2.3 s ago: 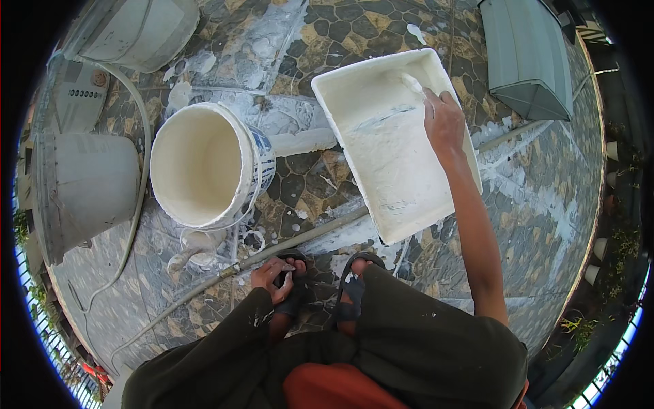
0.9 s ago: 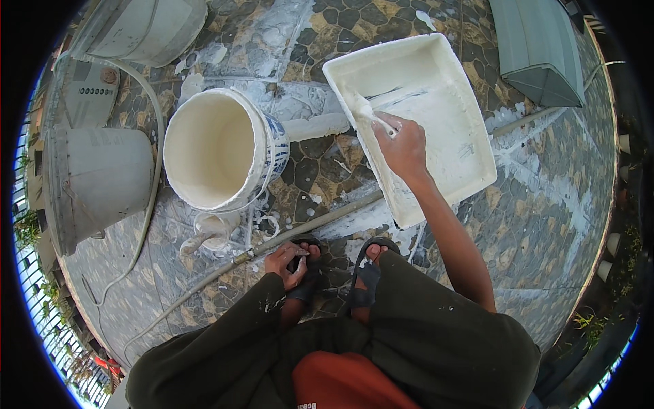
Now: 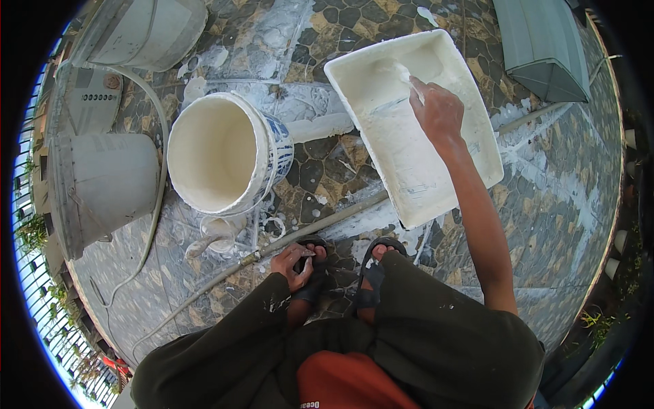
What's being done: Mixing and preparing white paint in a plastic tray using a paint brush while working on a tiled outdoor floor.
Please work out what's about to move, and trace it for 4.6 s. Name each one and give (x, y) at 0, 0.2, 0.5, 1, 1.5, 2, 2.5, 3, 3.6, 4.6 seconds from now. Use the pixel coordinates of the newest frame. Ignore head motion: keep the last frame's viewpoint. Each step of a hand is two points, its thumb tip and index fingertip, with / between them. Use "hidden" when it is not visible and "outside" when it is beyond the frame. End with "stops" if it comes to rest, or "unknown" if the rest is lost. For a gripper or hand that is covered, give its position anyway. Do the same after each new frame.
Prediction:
white paint brush: (406, 78) (428, 70) (445, 82) (436, 115) (434, 129) (446, 136) (470, 126) (422, 135) (460, 147) (438, 130)
right hand: (414, 92)/(413, 80) (433, 83)/(435, 72) (445, 93)/(449, 84) (449, 135)/(451, 122) (443, 164)/(445, 143) (450, 152)/(452, 140) (483, 146)/(485, 135) (443, 154)/(442, 140) (474, 162)/(476, 153) (453, 154)/(457, 141)

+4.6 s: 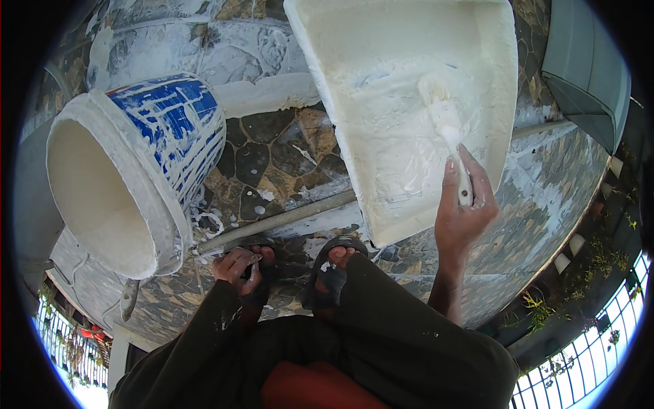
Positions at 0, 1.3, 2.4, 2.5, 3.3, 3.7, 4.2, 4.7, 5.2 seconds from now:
white paint brush: (449, 128) (416, 180) (431, 230) stops
white paint bucket with blue label: (132, 172) (132, 172) (132, 172) (132, 172) (130, 164) (95, 199) (582, 390) (585, 206) (569, 190)
right hand: (458, 167)/(468, 150) (427, 214)/(432, 195) (366, 271)/(385, 224) (326, 249)/(349, 204) (150, 125)/(193, 111) (83, 207)/(155, 110) unknown

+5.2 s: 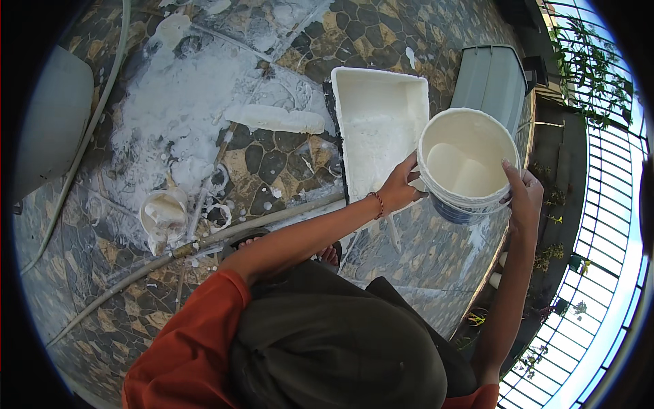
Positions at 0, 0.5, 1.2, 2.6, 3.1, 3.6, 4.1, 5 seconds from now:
white paint bucket with blue label: (467, 164) (465, 147) (458, 128) (457, 130) (462, 132) (462, 135) (455, 132) (455, 134)
left hand: (421, 198)/(432, 148) (427, 184)/(432, 140) (417, 163)/(425, 125) (421, 160)/(422, 131) (414, 163)/(423, 121) (421, 165)/(427, 129) (420, 157)/(422, 132) (411, 167)/(421, 132)
right hand: (507, 161)/(505, 177) (501, 137)/(503, 157) (488, 108)/(496, 132) (487, 110)/(496, 132) (501, 127)/(503, 147) (500, 121)/(504, 146) (486, 109)/(498, 138) (485, 112)/(493, 133)

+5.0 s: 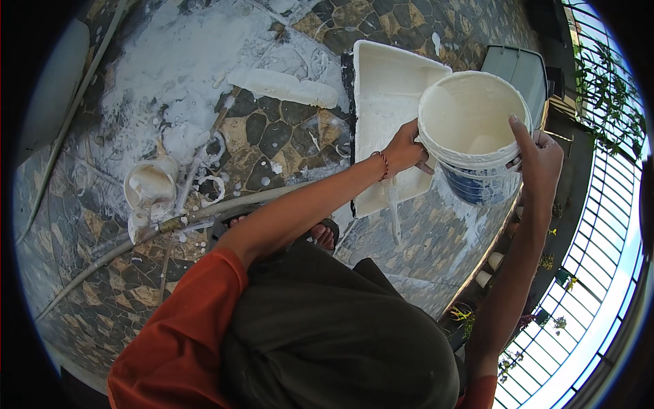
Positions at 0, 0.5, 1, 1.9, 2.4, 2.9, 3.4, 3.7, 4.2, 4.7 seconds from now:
white paint bucket with blue label: (474, 134) (476, 134) (476, 134) (479, 136) (493, 139) (496, 146) (503, 150) (516, 159) (485, 140) (543, 135)
left hand: (423, 159)/(437, 124) (423, 159)/(439, 124) (423, 159)/(439, 122) (426, 159)/(441, 125) (434, 158)/(451, 115) (441, 170)/(449, 121) (449, 174)/(456, 121) (462, 182)/(477, 127) (435, 171)/(437, 121) (479, 198)/(494, 115)
right hand: (512, 119)/(515, 142) (514, 119)/(517, 144) (515, 119)/(518, 144) (518, 118)/(523, 147) (540, 145)/(530, 152) (547, 163)/(534, 157) (553, 170)/(539, 164) (569, 182)/(556, 174) (532, 154)/(521, 149) (599, 187)/(582, 166)

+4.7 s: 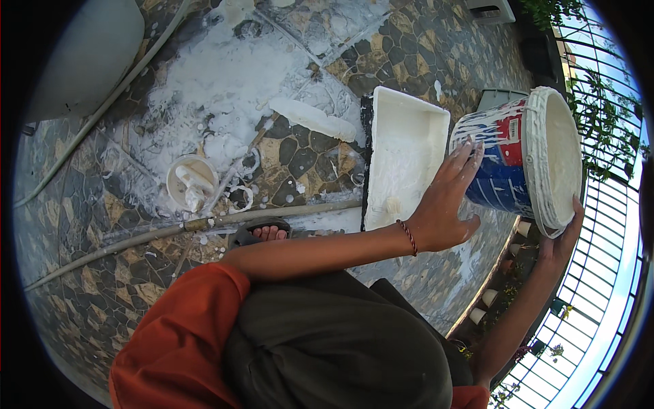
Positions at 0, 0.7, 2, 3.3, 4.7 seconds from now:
white paint brush: hidden hidden (392, 221) (407, 136) (405, 135)
white paint bucket with blue label: (519, 158) (300, 58) (296, 94) stops
left hand: (470, 213)/(479, 146) (318, 150)/(249, 109) (274, 272)/(297, 252) (262, 270)/(285, 259) (260, 269)/(283, 261)
right hand: (575, 197)/(561, 185) (379, 74)/(364, 66) (388, 249)/(396, 236) (398, 159)/(402, 142) (403, 150)/(394, 146)

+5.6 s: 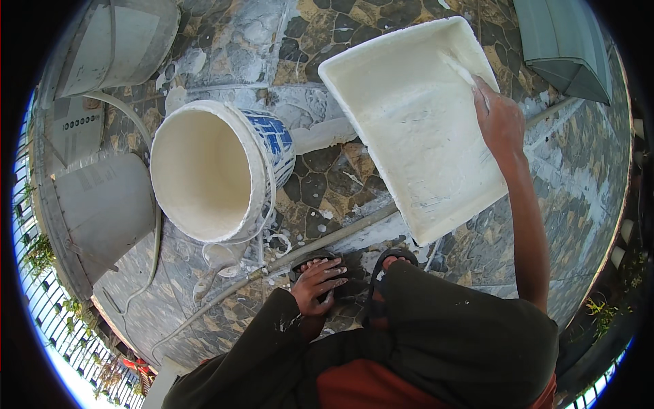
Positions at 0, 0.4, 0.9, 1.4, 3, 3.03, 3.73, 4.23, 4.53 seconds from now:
white paint brush: (466, 76) (435, 90) (390, 109) (449, 71) (406, 108) (401, 108) (461, 76) (398, 101) (387, 114)
right hand: (478, 92)/(476, 76) (454, 99)/(447, 97) (417, 128)/(410, 112) (467, 101)/(454, 77) (433, 128)/(431, 109) (427, 128)/(425, 109) (468, 88)/(466, 77) (417, 107)/(409, 109) (402, 113)/(391, 120)

